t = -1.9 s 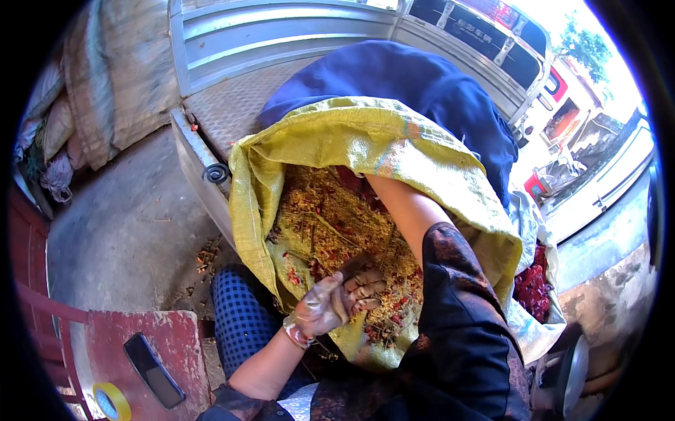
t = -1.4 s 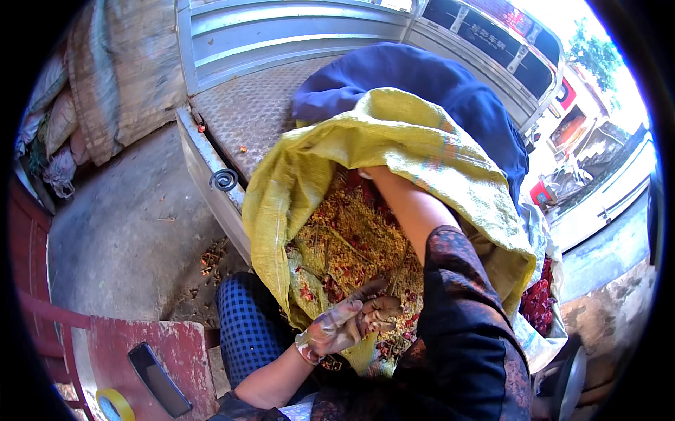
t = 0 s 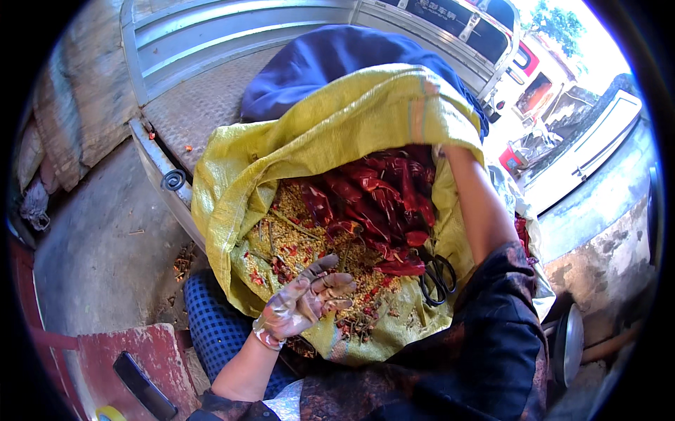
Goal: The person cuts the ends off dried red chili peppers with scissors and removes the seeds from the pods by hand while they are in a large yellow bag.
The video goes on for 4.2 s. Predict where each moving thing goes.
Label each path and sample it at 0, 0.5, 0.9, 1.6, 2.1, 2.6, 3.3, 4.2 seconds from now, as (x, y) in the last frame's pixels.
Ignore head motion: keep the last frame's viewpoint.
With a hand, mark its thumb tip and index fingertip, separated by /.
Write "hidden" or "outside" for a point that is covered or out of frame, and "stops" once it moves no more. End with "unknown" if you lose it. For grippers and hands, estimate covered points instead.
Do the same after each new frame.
large yellow woven bag: (343, 205) (347, 219) (349, 216) (354, 219) (356, 227) stops
black-handled scissors: (433, 268) (433, 268) (433, 268) (433, 268) (433, 268) (433, 268) (433, 268) (440, 330)
dried red chili pepper: hidden hidden hidden hidden (383, 249) (358, 287) (356, 291) (335, 289)
left hand: (301, 282)/(333, 261) (305, 280)/(336, 261) (302, 281)/(333, 261) (309, 276)/(340, 258) (340, 296)/(370, 281) (365, 304)/(363, 275) (363, 309)/(357, 279) (341, 304)/(343, 275)
right hand: (406, 115)/(408, 110) (429, 137)/(429, 131) (394, 156)/(399, 145) (429, 146)/(419, 149) (431, 247)/(408, 241) (365, 310)/(367, 292) (396, 293)/(398, 275) (453, 355)/(438, 346)

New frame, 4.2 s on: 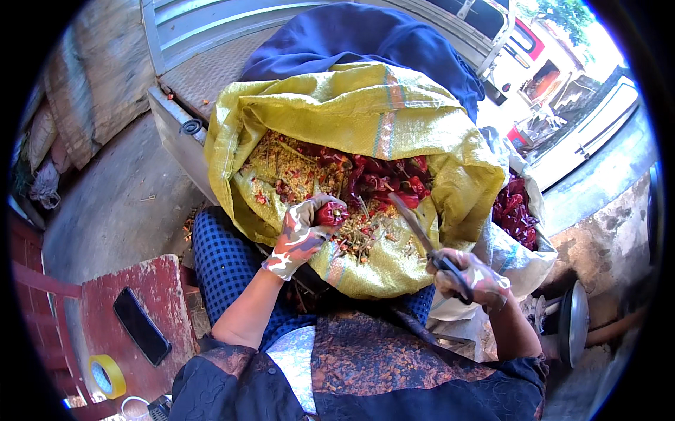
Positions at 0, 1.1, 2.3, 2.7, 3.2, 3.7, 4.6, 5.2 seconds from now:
black-handled scissors: (433, 254) (390, 268) (341, 275) (391, 265) (379, 239) (378, 241) (393, 253) (428, 221)
dried red chili pepper: (331, 215) (324, 221) (312, 211) (332, 216) (329, 219) (334, 224) (332, 232) (320, 224)
left hand: (337, 230)/(338, 201) (321, 234)/(329, 209) (312, 226)/(332, 209) (336, 234)/(342, 211) (333, 229)/(342, 227) (331, 231)/(342, 223) (333, 247)/(348, 241) (326, 241)/(334, 229)
right hand: (447, 275)/(433, 274) (418, 254)/(399, 295) (391, 251)/(345, 290) (404, 288)/(408, 264) (393, 279)/(407, 224) (393, 278)/(407, 229) (403, 266)/(420, 244) (424, 211)/(437, 216)

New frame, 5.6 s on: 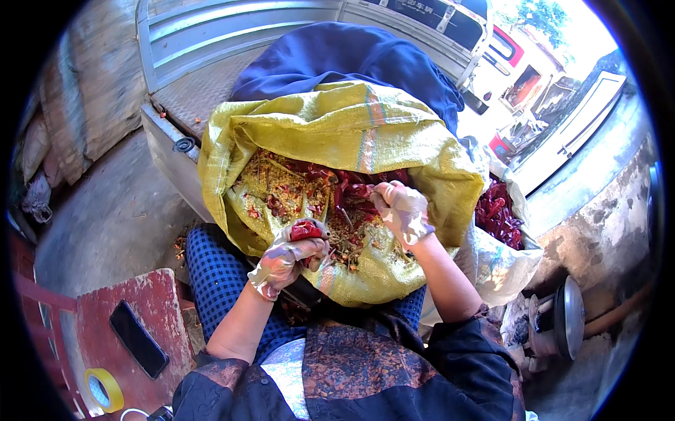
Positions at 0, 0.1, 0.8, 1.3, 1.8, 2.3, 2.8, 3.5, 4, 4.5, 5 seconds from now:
dried red chili pepper: (305, 230) (304, 229) (309, 239) (308, 243) (296, 233) (295, 237) (257, 215) (287, 226) (298, 228) (300, 240) (272, 225)
dried red chili pepper: (362, 192) (363, 189) (324, 230) (319, 236) (314, 226) (311, 233) (271, 226) (302, 224) hidden hidden hidden
dried red chili pepper: hidden hidden hidden hidden hidden hidden (338, 209) (335, 215) (313, 226) (317, 237) hidden
left hand: (314, 248)/(318, 235) (316, 246)/(318, 234) (339, 253)/(332, 210) (321, 261)/(324, 224) (310, 238)/(317, 230) (312, 235)/(318, 248) (265, 218)/(279, 213) (310, 238)/(311, 215) (320, 233)/(318, 238) (320, 248)/(323, 235) (288, 241)/(289, 233)
right hand: (377, 198)/(380, 195) (384, 199)/(387, 197) (340, 239)/(335, 227) (332, 234)/(327, 225) (329, 212)/(327, 216) (342, 192)/(339, 203) (350, 223)/(341, 215) (344, 200)/(339, 201) (324, 225)/(325, 215) (331, 203)/(331, 209) (385, 216)/(383, 202)

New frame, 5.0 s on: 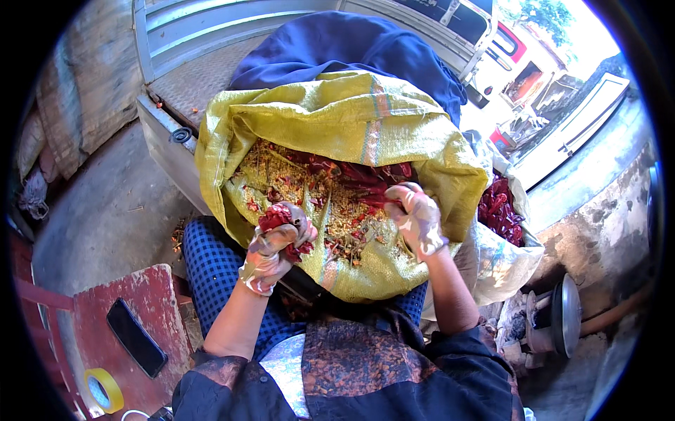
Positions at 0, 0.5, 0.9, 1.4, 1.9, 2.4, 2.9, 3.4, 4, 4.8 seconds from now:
dried red chili pepper: (274, 219) (303, 235) (316, 232) (312, 229) (313, 239) (313, 237) (289, 221) (317, 229) hidden hidden
dried red chili pepper: (380, 200) (366, 222) (331, 226) (330, 228) (328, 238) (332, 233) (307, 221) hidden hidden hidden
left hand: (291, 235)/(292, 227) (338, 250)/(330, 237) (336, 259)/(332, 220) (333, 251)/(319, 214) (315, 246)/(330, 227) (337, 253)/(335, 230) (309, 237)/(312, 221) (301, 241)/(330, 219) (260, 198)/(293, 165) (347, 244)/(326, 190)
right hand: (390, 211)/(388, 195) (394, 224)/(389, 208) (350, 245)/(340, 227) (344, 227)/(341, 218) (344, 241)/(338, 234) (346, 212)/(345, 221) (349, 232)/(343, 216) (317, 264)/(340, 200) (515, 186)/(531, 183) (392, 210)/(389, 196)

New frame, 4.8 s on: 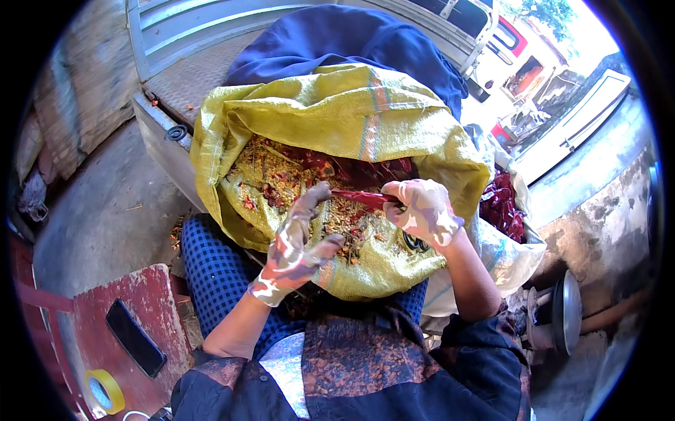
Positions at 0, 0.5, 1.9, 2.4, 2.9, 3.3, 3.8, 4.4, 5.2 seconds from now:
dried red chili pepper: (362, 198) (329, 230) (314, 225) (291, 214) (284, 208) (293, 210) (307, 228) (306, 228) (288, 217)
dried red chili pepper: hidden hidden hidden hidden (327, 171) (329, 223) (318, 222) (322, 221) (304, 212)
left hand: (344, 241)/(323, 186) (343, 244)/(339, 217) (323, 237)/(330, 226) (304, 221)/(310, 219) (300, 220)/(298, 200) (312, 219)/(318, 195) (326, 247)/(326, 215) (321, 238)/(323, 214) (312, 233)/(313, 221)
right hand: (391, 205)/(388, 192) (352, 227)/(349, 210) (335, 196)/(334, 203) (341, 183)/(331, 180) (344, 170)/(335, 158) (355, 229)/(333, 213) (333, 223)/(329, 219) (344, 207)/(341, 206) (354, 177)/(355, 171)

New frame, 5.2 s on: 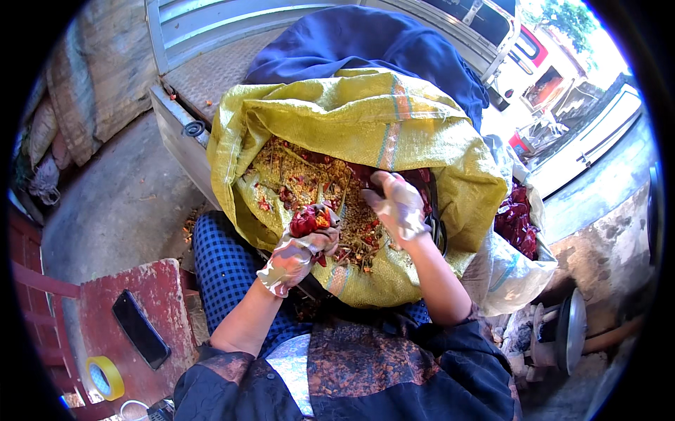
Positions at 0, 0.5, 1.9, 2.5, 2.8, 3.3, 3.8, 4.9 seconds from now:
dried red chili pepper: (303, 222) (302, 215) (324, 231) (306, 216) (295, 208) (304, 207) (316, 206) (312, 216)
dried red chili pepper: (320, 218) (316, 215) (339, 229) (322, 216) (313, 207) (323, 203) (333, 203) (328, 213)
dried red chili pepper: (374, 185) (358, 204) (354, 228) hidden hidden hidden hidden hidden
dried red chili pepper: hidden hidden hidden (362, 180) (367, 178) (346, 204) (349, 210) (342, 213)
left hand: (326, 240)/(328, 227) (323, 229)/(335, 223) (354, 251)/(351, 225) (331, 238)/(329, 220) (328, 222)/(335, 210) (335, 217)/(344, 207) (335, 224)/(345, 219) (345, 228)/(342, 209)
right hand: (371, 185)/(372, 178) (370, 228)/(369, 223) (384, 206)/(379, 213) (384, 195)/(379, 184) (380, 190)/(382, 181) (357, 227)/(359, 218) (363, 203)/(361, 191) (418, 219)/(424, 214)

